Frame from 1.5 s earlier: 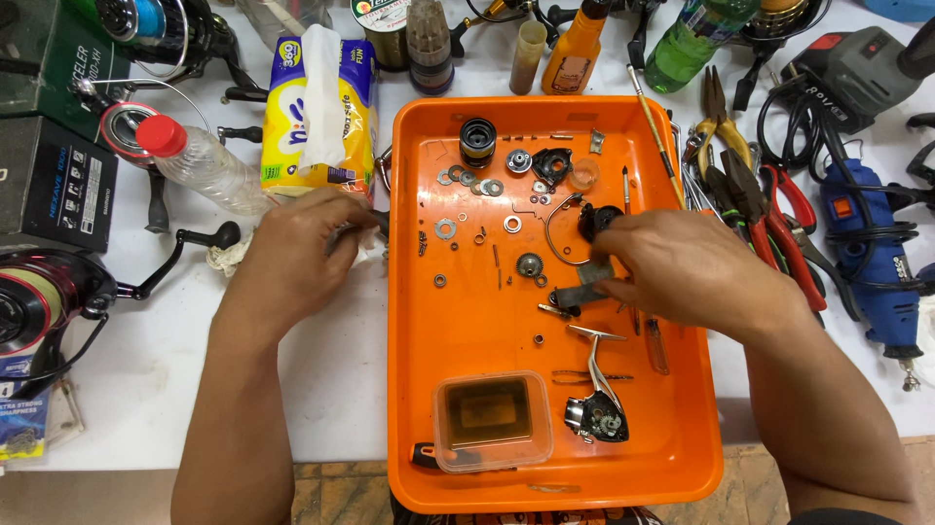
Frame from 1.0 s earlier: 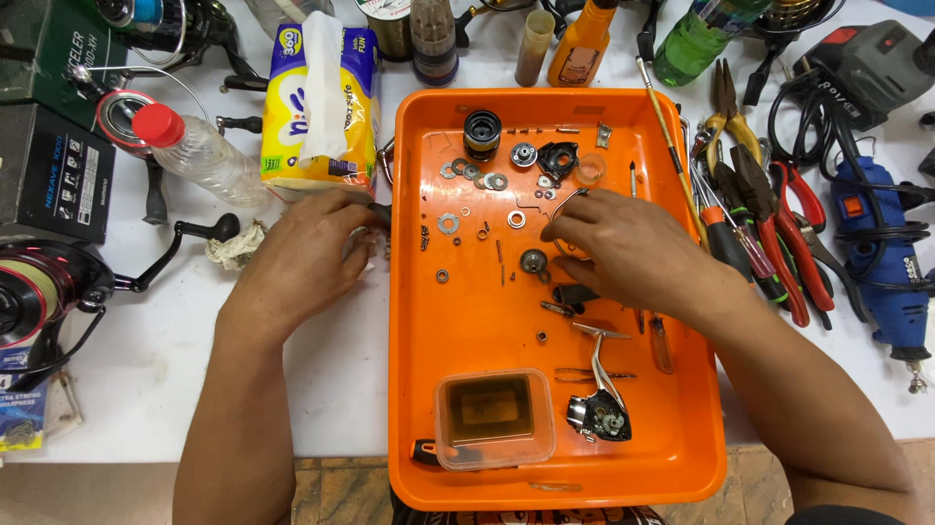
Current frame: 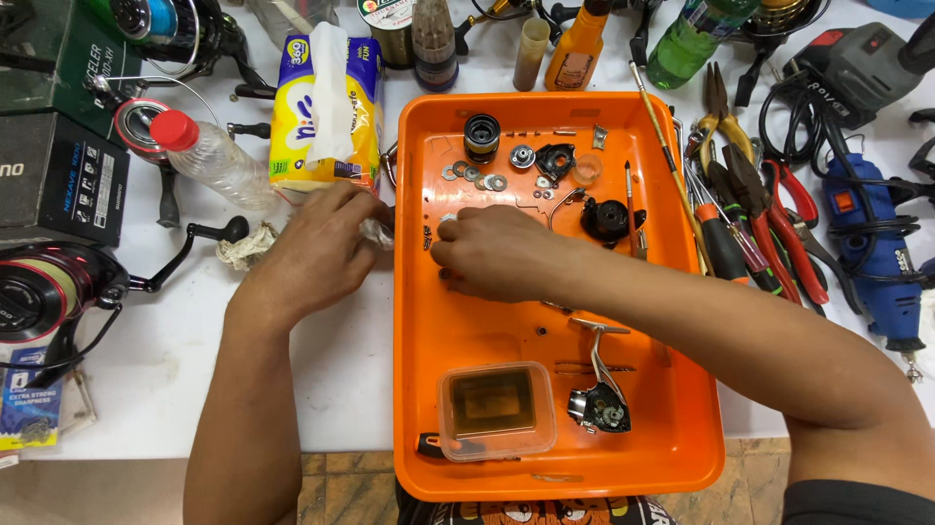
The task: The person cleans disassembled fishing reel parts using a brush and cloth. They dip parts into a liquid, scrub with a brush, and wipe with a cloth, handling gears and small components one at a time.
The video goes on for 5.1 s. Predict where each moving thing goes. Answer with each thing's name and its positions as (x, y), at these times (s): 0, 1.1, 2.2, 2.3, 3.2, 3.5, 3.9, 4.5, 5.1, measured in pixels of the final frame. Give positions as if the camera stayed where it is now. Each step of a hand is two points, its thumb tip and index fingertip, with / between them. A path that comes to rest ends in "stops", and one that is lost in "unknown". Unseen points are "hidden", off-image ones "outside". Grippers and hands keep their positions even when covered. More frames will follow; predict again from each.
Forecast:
black and chrome reel side cover: (554, 160) (554, 160) hidden hidden (541, 247) (534, 251) (527, 270) (514, 265) (522, 267)
small steel ball bearing: hidden (660, 149) (679, 185) (681, 179) (587, 247) (552, 246) hidden hidden hidden
left hand: (362, 248)/(385, 220) (416, 232)/(429, 200) (559, 175)/(572, 153) (566, 170)/(578, 148) (555, 266)/(572, 204) (537, 257)/(557, 205) (536, 268)/(557, 215) (540, 273)/(572, 239) (544, 281)/(578, 251)
right hand: (455, 281)/(453, 260) (661, 161)/(649, 144) (680, 196)/(677, 174) (681, 193)/(680, 167) (601, 253)/(584, 236) (569, 253)/(560, 237) (539, 249)/(538, 253) (545, 268)/(535, 246) (543, 265)/(533, 261)

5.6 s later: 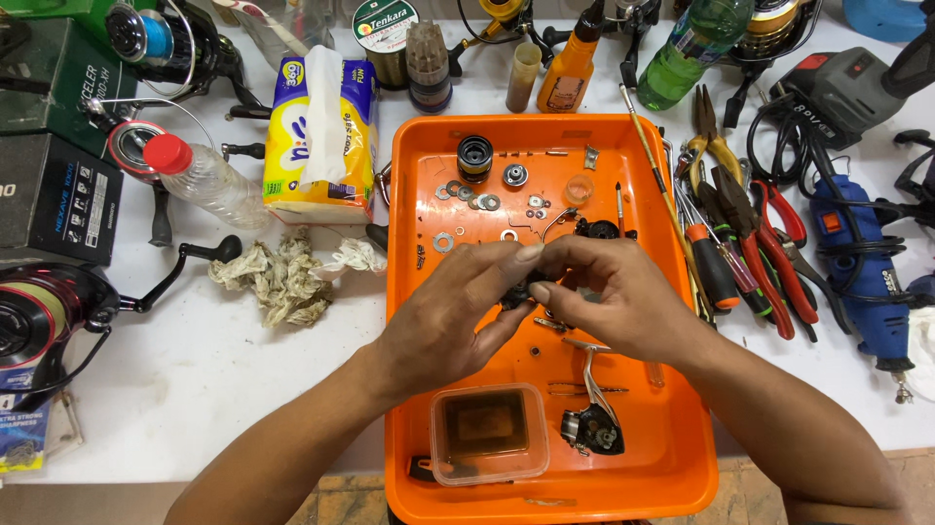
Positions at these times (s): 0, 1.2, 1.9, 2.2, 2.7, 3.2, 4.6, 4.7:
black and chrome reel side cover: (522, 287) (521, 303) (516, 267) (517, 268) (481, 226) (472, 219) (504, 258) (505, 259)
small steel ball bearing: (537, 293) (537, 293) (537, 293) (537, 293) (537, 293) (537, 293) (512, 264) (512, 267)
left hand: (527, 301)/(540, 247) (509, 288)/(515, 296) (520, 292)/(523, 240) (518, 297)/(521, 241) (489, 250)/(479, 207) (479, 244)/(468, 199) (504, 287)/(518, 245) (503, 288)/(518, 245)
right hand: (540, 296)/(525, 282) (535, 288)/(539, 296) (541, 269)/(532, 265) (543, 265)/(533, 263) (570, 217)/(571, 206) (552, 257)/(545, 253) (507, 263)/(522, 252) (507, 281)/(513, 251)

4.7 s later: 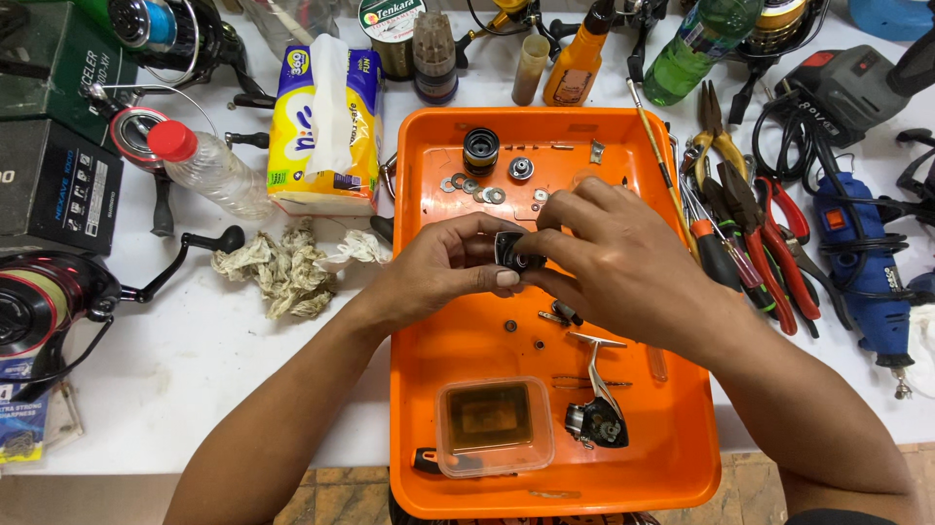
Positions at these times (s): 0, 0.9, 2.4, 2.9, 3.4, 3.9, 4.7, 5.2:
black and chrome reel side cover: (514, 252) (515, 261) (517, 249) (516, 260) (522, 274) (515, 272) (515, 246) (502, 254)
left hand: (513, 281)/(527, 238) (514, 274)/(527, 241) (521, 268)/(519, 213) (511, 255)/(527, 221) (524, 299)/(531, 234) (499, 247)/(534, 235) (516, 257)/(519, 217) (505, 254)/(511, 246)
right hand: (516, 274)/(523, 243) (534, 269)/(535, 251) (552, 269)/(531, 251) (541, 279)/(532, 244) (548, 282)/(534, 273) (528, 291)/(524, 261) (533, 255)/(520, 238) (530, 273)/(522, 251)

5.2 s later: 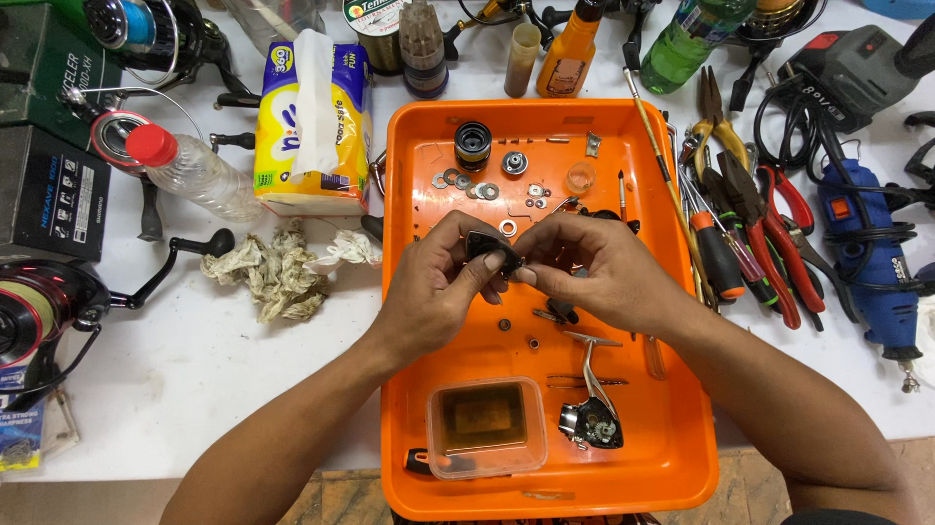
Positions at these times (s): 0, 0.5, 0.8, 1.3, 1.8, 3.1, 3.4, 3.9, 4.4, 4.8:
black and chrome reel side cover: (492, 254) (505, 238) (510, 236) (502, 244) (471, 237) (501, 317) stops
small steel ball bearing: (504, 324) (504, 324) (504, 324) (504, 324) (504, 324) (577, 234) (588, 222) (590, 220) (572, 224) (550, 239)
small steel ball bearing: (509, 242) (508, 240) (512, 239) (507, 249) (475, 242) hidden hidden hidden hidden hidden
shiny silver ring collar: (507, 227) (507, 227) (507, 227) (507, 227) (507, 227) (507, 227) (511, 225) (521, 226) (535, 227) (533, 237)
left hand: (495, 254)/(501, 246) (502, 264)/(513, 225) (506, 264)/(511, 231) (501, 259)/(511, 234) (477, 250)/(482, 214) (499, 285)/(506, 268) (501, 235)/(502, 222) (501, 236)/(496, 235) (526, 219)/(534, 214) (531, 246)/(530, 230)
right hand: (521, 273)/(514, 250) (533, 253)/(526, 243) (531, 247)/(522, 244) (526, 269)/(521, 258) (525, 315)/(517, 304) (577, 241)/(576, 223) (590, 228)/(585, 211) (589, 228)/(586, 210) (573, 231)/(566, 212) (553, 244)/(547, 235)

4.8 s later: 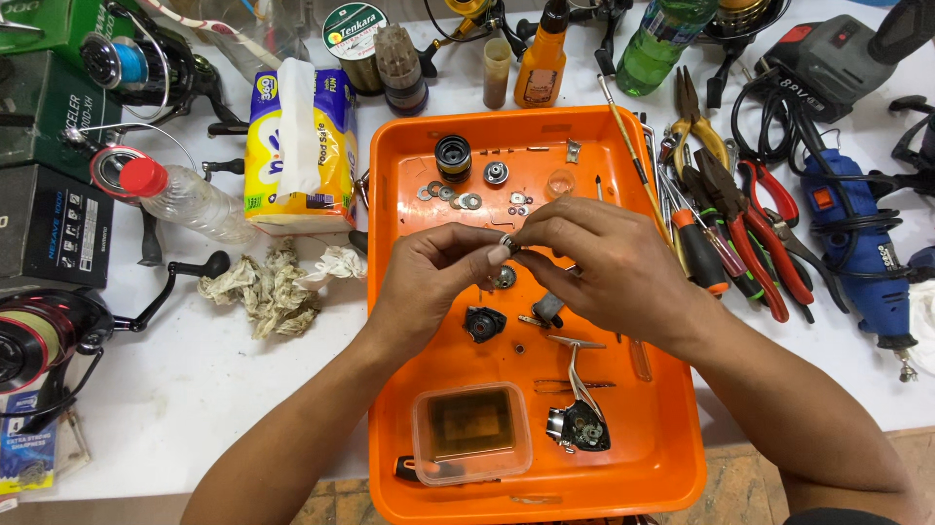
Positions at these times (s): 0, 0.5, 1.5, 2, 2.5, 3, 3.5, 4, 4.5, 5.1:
small steel ball bearing: (514, 245) (507, 251) (506, 249) (506, 252) (504, 255) (506, 261) (506, 259) (505, 264) (504, 275) (503, 252)
shiny silver ring collar: (505, 244) (504, 252) (504, 250) (505, 253) (503, 255) (505, 261) (505, 259) (505, 264) (505, 274) (503, 251)
left hand: (504, 252)/(505, 236) (501, 263)/(503, 244) (499, 260)/(503, 243) (501, 265)/(505, 249) (496, 269)/(498, 248) (497, 273)/(502, 255) (497, 269)/(499, 254) (497, 272)/(502, 257) (495, 279)/(498, 269) (492, 263)/(493, 249)
right hand: (522, 249)/(513, 241) (526, 259)/(519, 245) (521, 260)/(519, 251) (516, 262)/(517, 257) (512, 259)/(505, 251) (511, 264)/(509, 263) (515, 266)/(514, 260) (505, 266)/(503, 261) (513, 282)/(511, 272) (509, 258)/(508, 246)

